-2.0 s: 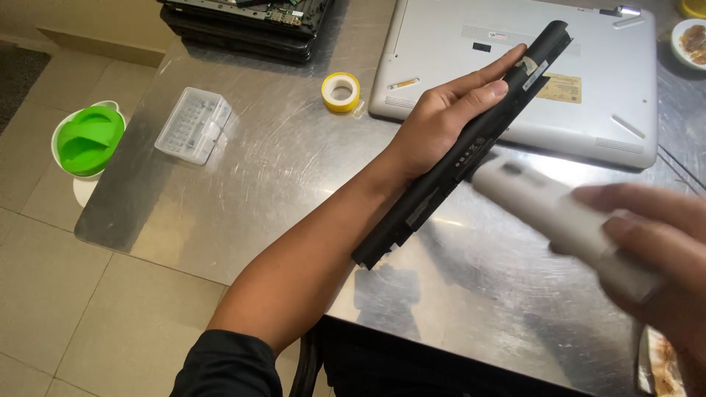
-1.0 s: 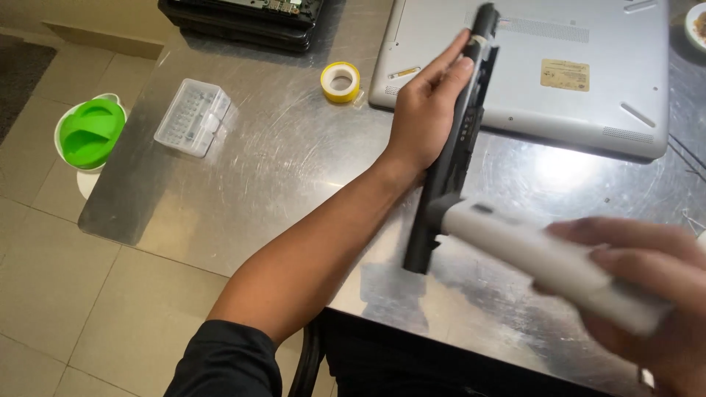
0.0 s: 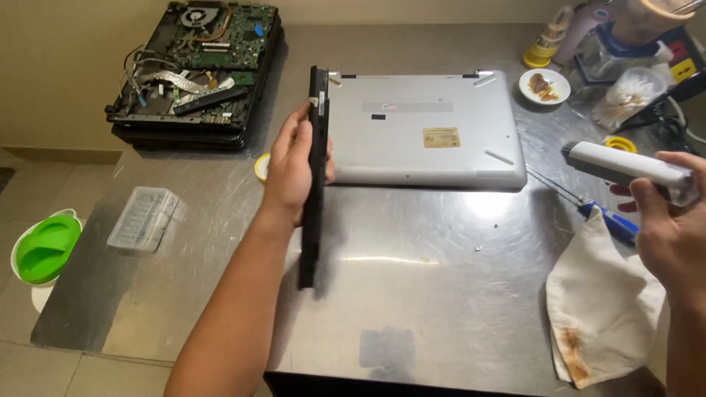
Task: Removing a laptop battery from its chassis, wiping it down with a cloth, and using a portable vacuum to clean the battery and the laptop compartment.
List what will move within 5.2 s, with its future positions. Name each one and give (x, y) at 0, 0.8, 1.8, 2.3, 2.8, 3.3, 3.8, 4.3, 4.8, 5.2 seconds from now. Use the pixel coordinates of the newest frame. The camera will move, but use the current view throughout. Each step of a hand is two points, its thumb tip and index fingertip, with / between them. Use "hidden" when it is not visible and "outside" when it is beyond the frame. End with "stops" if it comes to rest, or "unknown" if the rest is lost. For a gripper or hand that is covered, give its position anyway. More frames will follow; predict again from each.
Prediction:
black laptop battery: (316, 179) (238, 195) (224, 206) (215, 213) (212, 234) (255, 165) (284, 102) (279, 120) stops
white handheld cleaning brush: (629, 171) (594, 163) stops
yellow tape roll: (264, 168) (264, 168) (281, 167) (253, 228) (277, 276) stops
blue-handled screwdriver: (591, 211) (591, 211) (591, 211) (591, 211) (591, 211) (591, 211) (591, 211) (591, 211) (604, 209) (529, 235)
left hand: (303, 125)/(312, 104) (248, 201)/(231, 180) (278, 182)/(277, 174) (254, 247)/(247, 241) (238, 283)/(211, 257) (250, 207)/(248, 188) (276, 141)/(278, 133) (406, 199)/(398, 201) (484, 250)/(460, 248) (545, 270)/(544, 229)
right hand: (634, 182)/(658, 157) (592, 194)/(589, 174) (490, 223)/(477, 192) (376, 254)/(357, 233) (274, 213)/(265, 208) (375, 242)/(365, 235) (498, 230)/(489, 212) (681, 221)/(692, 210) (649, 235)/(662, 223) (588, 277)/(599, 265)

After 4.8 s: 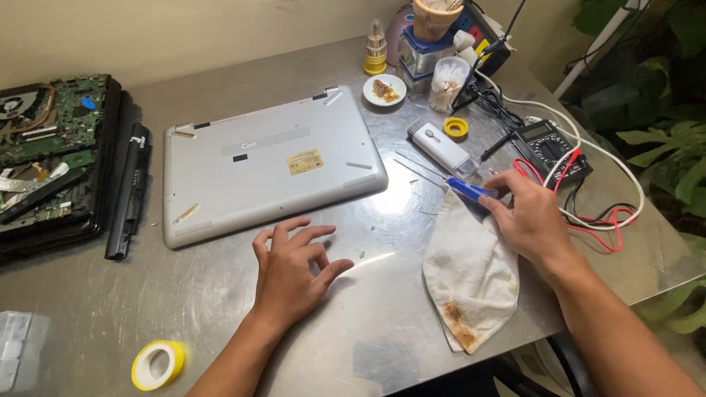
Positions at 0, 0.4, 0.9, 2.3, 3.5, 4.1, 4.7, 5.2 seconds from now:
blue-handled screwdriver: (456, 184) (393, 231) (298, 236) (259, 234) (301, 252) (298, 239) (297, 224) (302, 237)
stained white cloth: (471, 273) (471, 273) (462, 280) (469, 274) (399, 312) stops
small clear plastic tube: hidden hidden hidden (415, 249) (336, 251) (420, 176) (413, 200) (413, 200)
left hand: (349, 263)/(331, 267) (384, 271)/(383, 230) (303, 243)/(294, 244) (282, 235)/(272, 251) (318, 261)/(327, 251) (299, 247)/(308, 241) (287, 238)/(293, 222) (286, 252)/(278, 207)
right hand: (482, 200)/(487, 187) (426, 261)/(433, 246) (451, 256)/(458, 246) (441, 230)/(440, 214) (344, 250)/(342, 240) (430, 182)/(425, 174) (356, 273)/(362, 270) (314, 231)/(318, 227)

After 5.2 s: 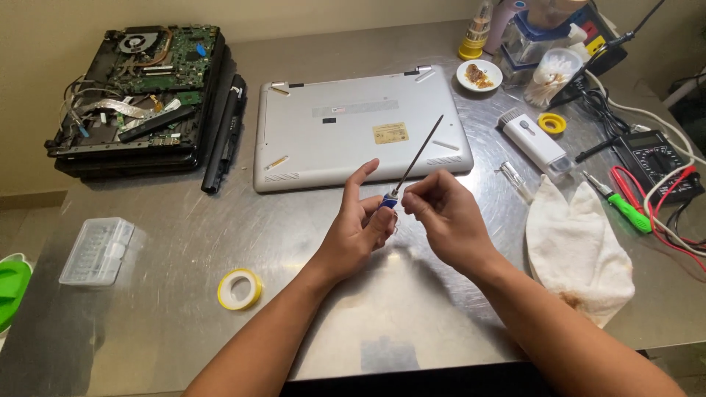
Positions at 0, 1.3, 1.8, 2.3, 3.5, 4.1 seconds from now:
blue-handled screwdriver: (390, 200) (382, 219) (354, 198) (358, 215) (337, 255) (338, 258)
left hand: (387, 206)/(378, 165) (368, 190)/(366, 164) (337, 170)/(345, 157) (344, 176)/(352, 163) (344, 234)/(348, 219) (345, 236)/(350, 221)
right hand: (408, 194)/(412, 192) (509, 162)/(506, 170) (545, 144)/(531, 131) (413, 185)/(403, 194) (397, 220)/(384, 203) (429, 186)/(402, 163)

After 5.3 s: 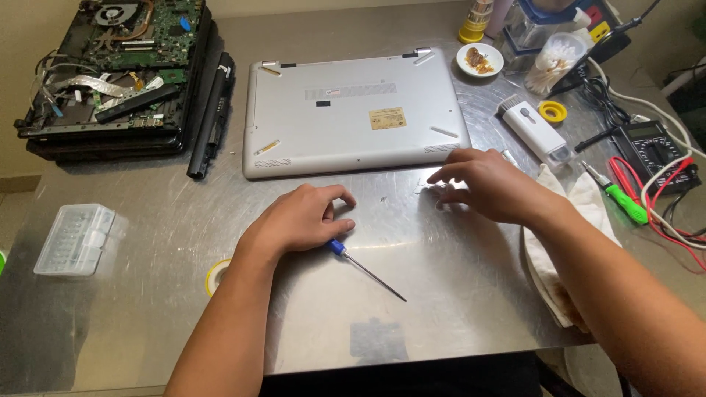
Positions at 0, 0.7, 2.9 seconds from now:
blue-handled screwdriver: (338, 248) (339, 248) (299, 231)
left hand: (346, 228)/(350, 211) (351, 226)/(352, 211) (308, 206)/(320, 200)
right hand: (438, 199)/(435, 187) (520, 175)/(530, 168) outside/(639, 396)

